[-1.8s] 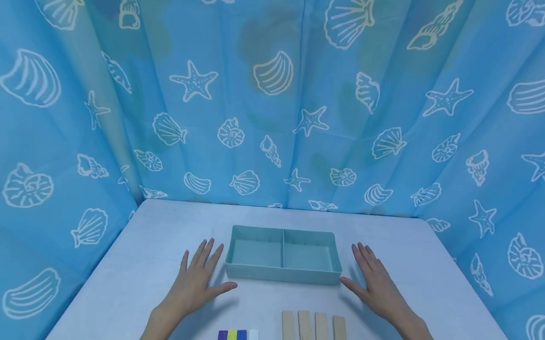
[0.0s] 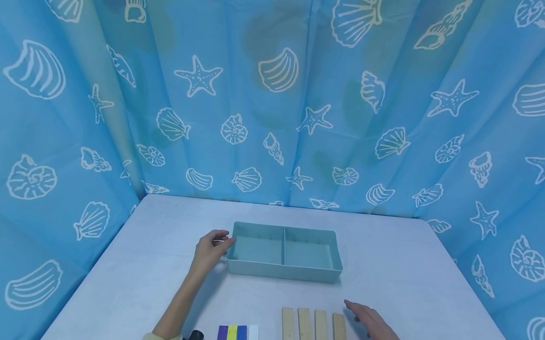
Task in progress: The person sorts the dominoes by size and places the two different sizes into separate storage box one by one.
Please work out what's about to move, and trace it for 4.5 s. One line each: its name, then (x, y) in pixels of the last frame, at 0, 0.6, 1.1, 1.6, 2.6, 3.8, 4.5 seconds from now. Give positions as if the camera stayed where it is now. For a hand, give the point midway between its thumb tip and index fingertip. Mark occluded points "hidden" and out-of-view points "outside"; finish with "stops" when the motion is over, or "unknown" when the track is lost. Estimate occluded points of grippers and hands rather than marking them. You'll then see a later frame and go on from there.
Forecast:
large wooden domino: (339, 327) (339, 327) (339, 327) (339, 328) (342, 310) (319, 247) (300, 249)
right hand: (342, 317) (338, 325) (337, 329) (338, 328) (339, 301) (320, 251) (301, 249)

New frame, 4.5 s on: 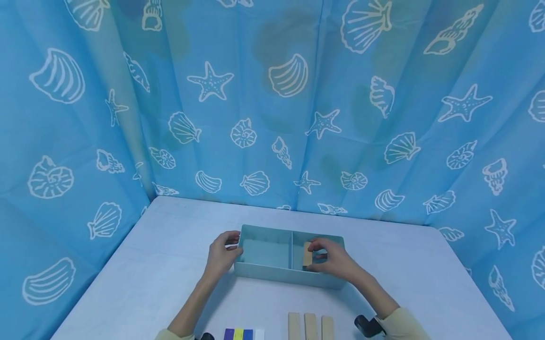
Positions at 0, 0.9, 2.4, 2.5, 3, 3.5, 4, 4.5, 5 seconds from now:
large wooden domino: (307, 254) (297, 259) stops
right hand: (309, 254) (297, 256) (300, 250) (303, 247) (324, 269) (328, 323) (328, 334) stops

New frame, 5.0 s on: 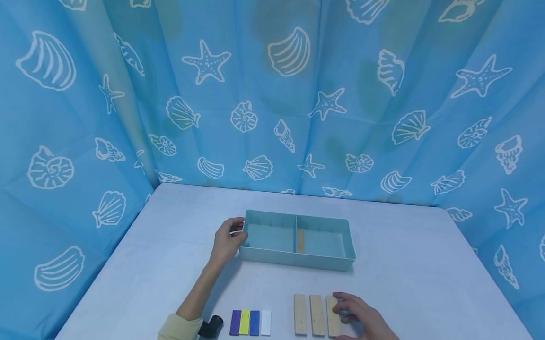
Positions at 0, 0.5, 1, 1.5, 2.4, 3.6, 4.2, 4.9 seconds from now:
large wooden domino: (333, 316) (338, 310) (337, 257) (321, 235) (308, 242) stops
right hand: (333, 313) (339, 307) (338, 262) (323, 237) (312, 243) (311, 243) (313, 237) (322, 273)

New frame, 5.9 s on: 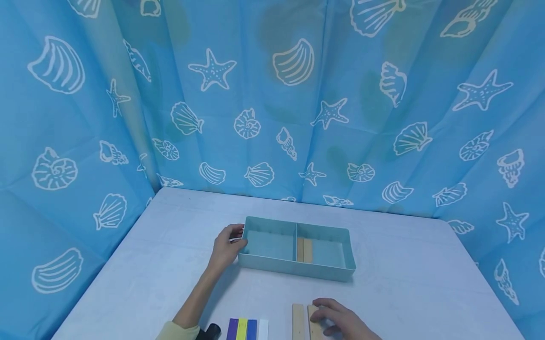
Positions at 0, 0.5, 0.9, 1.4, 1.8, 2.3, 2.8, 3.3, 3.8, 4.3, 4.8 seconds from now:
large wooden domino: (315, 324) (315, 324) (318, 324) (329, 295) (327, 254) (312, 239) (302, 247) stops
right hand: (314, 324) (316, 325) (318, 324) (327, 298) (328, 259) (313, 242) (303, 248) (302, 248) (302, 249) (303, 248) (313, 248)

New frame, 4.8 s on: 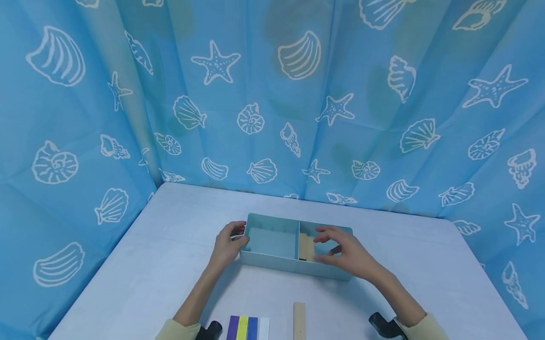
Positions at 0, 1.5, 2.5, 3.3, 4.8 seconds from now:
large wooden domino: (299, 322) (299, 322) (300, 321) (319, 294) (311, 245)
right hand: (316, 247) (308, 319) (303, 322) (320, 297) (314, 248)

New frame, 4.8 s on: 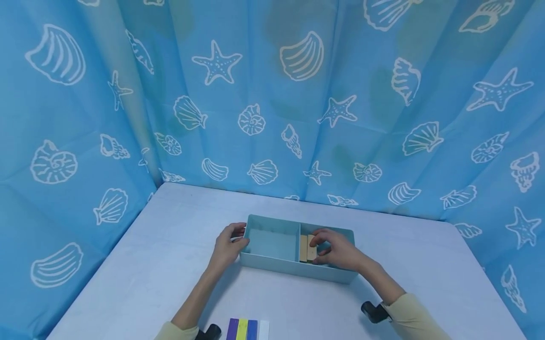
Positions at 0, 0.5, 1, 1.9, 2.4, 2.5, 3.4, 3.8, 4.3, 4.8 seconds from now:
left hand: (252, 228) (252, 228) (252, 228) (253, 229) (253, 229) (254, 230) (243, 258) (245, 283) (245, 314) (247, 330)
right hand: (314, 250) (315, 251) (315, 252) (313, 251) (316, 248) (319, 244) (352, 226) (355, 231) (357, 237) (355, 242)

